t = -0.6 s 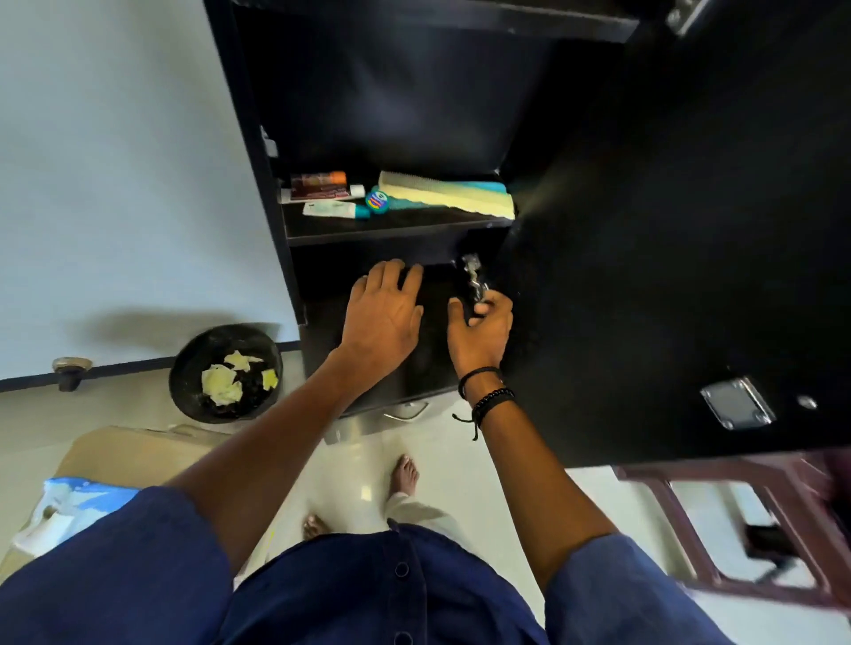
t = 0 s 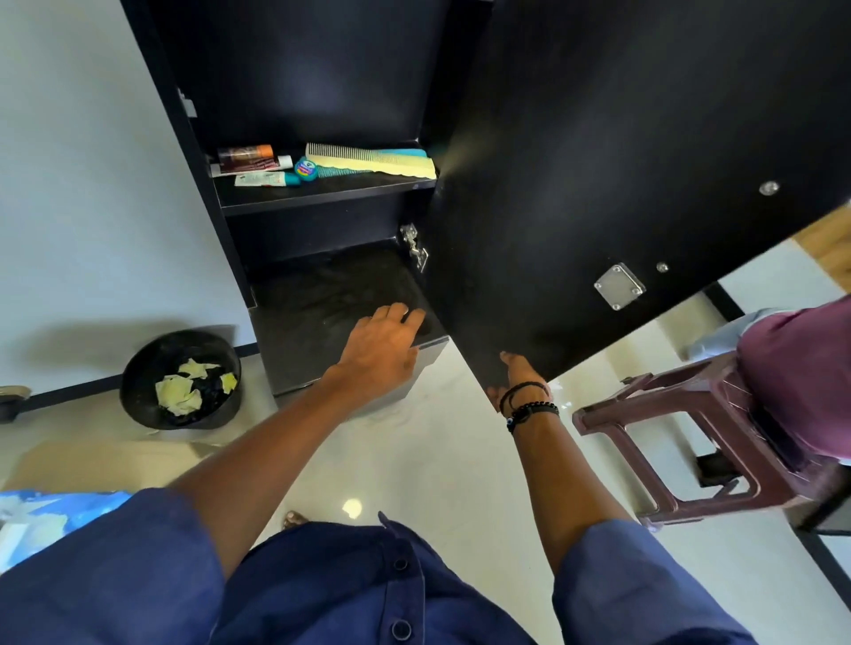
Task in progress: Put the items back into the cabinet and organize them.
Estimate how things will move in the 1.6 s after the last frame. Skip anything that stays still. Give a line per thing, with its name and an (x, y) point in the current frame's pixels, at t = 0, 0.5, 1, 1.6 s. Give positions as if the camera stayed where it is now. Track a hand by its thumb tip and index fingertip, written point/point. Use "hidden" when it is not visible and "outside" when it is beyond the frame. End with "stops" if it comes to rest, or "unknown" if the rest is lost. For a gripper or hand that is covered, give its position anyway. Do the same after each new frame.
black mirrored cabinet door: (618, 166) (600, 183) (460, 139) (343, 61)
left hand: (420, 344)/(420, 303) (411, 393)/(400, 348) (347, 361)/(338, 340) (233, 270)/(226, 280)
right hand: (502, 348)/(516, 366) (501, 382)/(514, 386) (335, 373)/(349, 375) (249, 306)/(270, 314)

